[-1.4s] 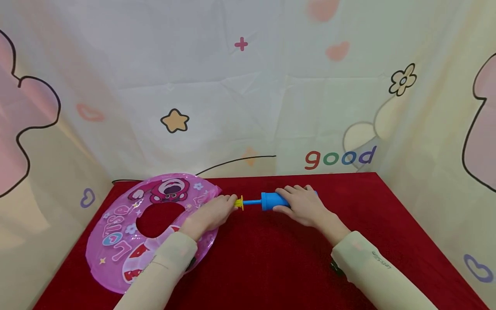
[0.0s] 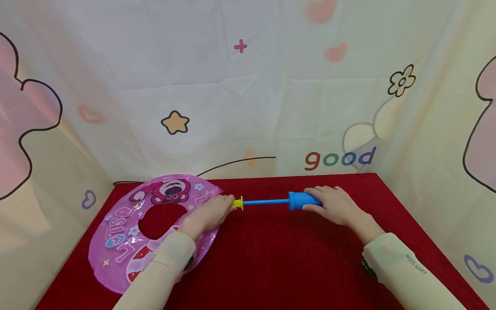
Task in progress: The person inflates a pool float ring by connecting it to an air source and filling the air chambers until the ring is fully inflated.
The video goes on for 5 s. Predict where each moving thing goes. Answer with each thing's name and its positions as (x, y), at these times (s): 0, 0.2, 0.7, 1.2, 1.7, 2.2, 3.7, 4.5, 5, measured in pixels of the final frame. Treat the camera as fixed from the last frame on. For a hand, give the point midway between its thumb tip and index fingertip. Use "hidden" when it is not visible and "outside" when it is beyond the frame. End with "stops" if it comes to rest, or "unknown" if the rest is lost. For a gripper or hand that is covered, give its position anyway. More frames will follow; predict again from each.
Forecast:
blue and yellow hand pump: (276, 201) (275, 202) (267, 202) (258, 203) (270, 205) (275, 203) (268, 207) (272, 205) (262, 205)
right hand: (302, 197) (301, 197) (279, 198) (265, 199) (286, 201) (300, 198) (280, 202) (292, 200) (273, 201)

